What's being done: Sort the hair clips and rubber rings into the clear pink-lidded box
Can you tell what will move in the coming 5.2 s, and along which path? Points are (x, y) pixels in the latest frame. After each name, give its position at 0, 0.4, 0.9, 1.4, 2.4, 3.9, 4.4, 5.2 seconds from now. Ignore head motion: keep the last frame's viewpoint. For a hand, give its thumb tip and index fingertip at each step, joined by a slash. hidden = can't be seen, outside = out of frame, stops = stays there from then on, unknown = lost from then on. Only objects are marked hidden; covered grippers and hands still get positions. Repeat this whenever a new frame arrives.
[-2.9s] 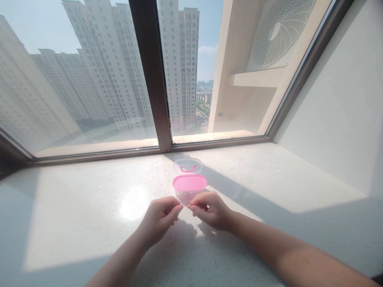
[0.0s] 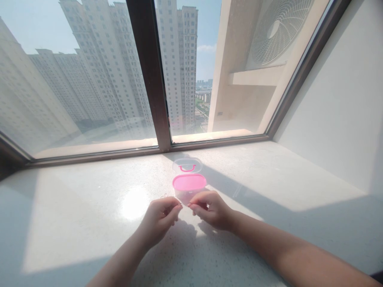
right hand: (192, 207)/(193, 215) (192, 207)/(192, 215) (192, 206)/(192, 214) (194, 206)/(189, 211) (196, 207)/(188, 209) (195, 206)/(194, 212) stops

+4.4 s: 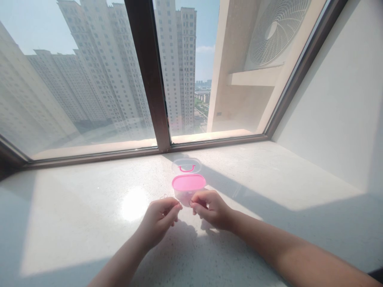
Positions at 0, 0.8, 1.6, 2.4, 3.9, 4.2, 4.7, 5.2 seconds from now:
small dark rubber ring: (187, 206) (187, 206) (186, 206) (186, 207) (188, 214) (188, 215) (186, 212) (185, 212)
left hand: (181, 206)/(181, 218) (180, 206)/(180, 219) (180, 207)/(179, 220) (181, 211)/(179, 222) (185, 217)/(184, 220) (186, 218)/(186, 220) (183, 217)/(185, 222) (182, 215)/(184, 219)
right hand: (193, 206)/(193, 213) (194, 207)/(193, 213) (193, 206)/(193, 213) (192, 208)/(192, 216) (192, 214)/(187, 217) (191, 214)/(187, 218) (189, 214)/(180, 216) (186, 215)/(183, 210)

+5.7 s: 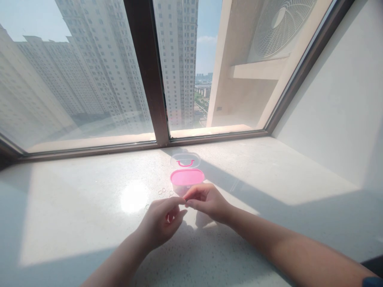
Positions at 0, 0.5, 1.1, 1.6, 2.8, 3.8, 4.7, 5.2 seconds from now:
small dark rubber ring: (185, 202) (203, 168) (197, 172) stops
small pale pink rubber ring: hidden hidden hidden hidden hidden (160, 197) (183, 203) (182, 204)
left hand: (181, 211)/(186, 206) (178, 204)/(182, 192) (183, 205)/(185, 186) (177, 200)/(181, 184) (165, 196)/(169, 199) (164, 196)/(166, 199) (182, 207)/(181, 207) (185, 206)/(181, 209)
right hand: (186, 206)/(183, 201) (206, 170)/(201, 167) (200, 174)/(195, 175) (204, 170)/(198, 171) (176, 225)/(170, 208) (185, 213)/(180, 212) (184, 203)/(184, 195) (183, 208)/(183, 200)

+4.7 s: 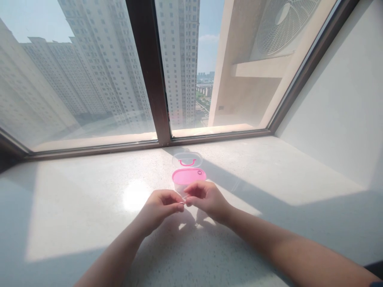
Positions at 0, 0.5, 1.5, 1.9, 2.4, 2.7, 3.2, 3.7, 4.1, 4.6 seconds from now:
small pale pink rubber ring: (184, 202) (183, 203) (185, 212) (186, 213) (185, 211) (185, 203) (185, 205) (186, 199) stops
left hand: (184, 206)/(183, 206) (186, 205)/(183, 208) (189, 213)/(184, 219) (189, 214)/(185, 220) (187, 214)/(184, 221) (183, 203)/(183, 208) (184, 204)/(183, 210) (184, 201)/(184, 205) (184, 202)/(184, 208) (184, 201)/(183, 209)
right hand: (186, 202)/(185, 194) (184, 207)/(184, 199) (188, 214)/(189, 217) (191, 215)/(194, 219) (191, 213)/(189, 215) (190, 206)/(189, 209) (189, 210)/(188, 212) (189, 201)/(189, 205) stops

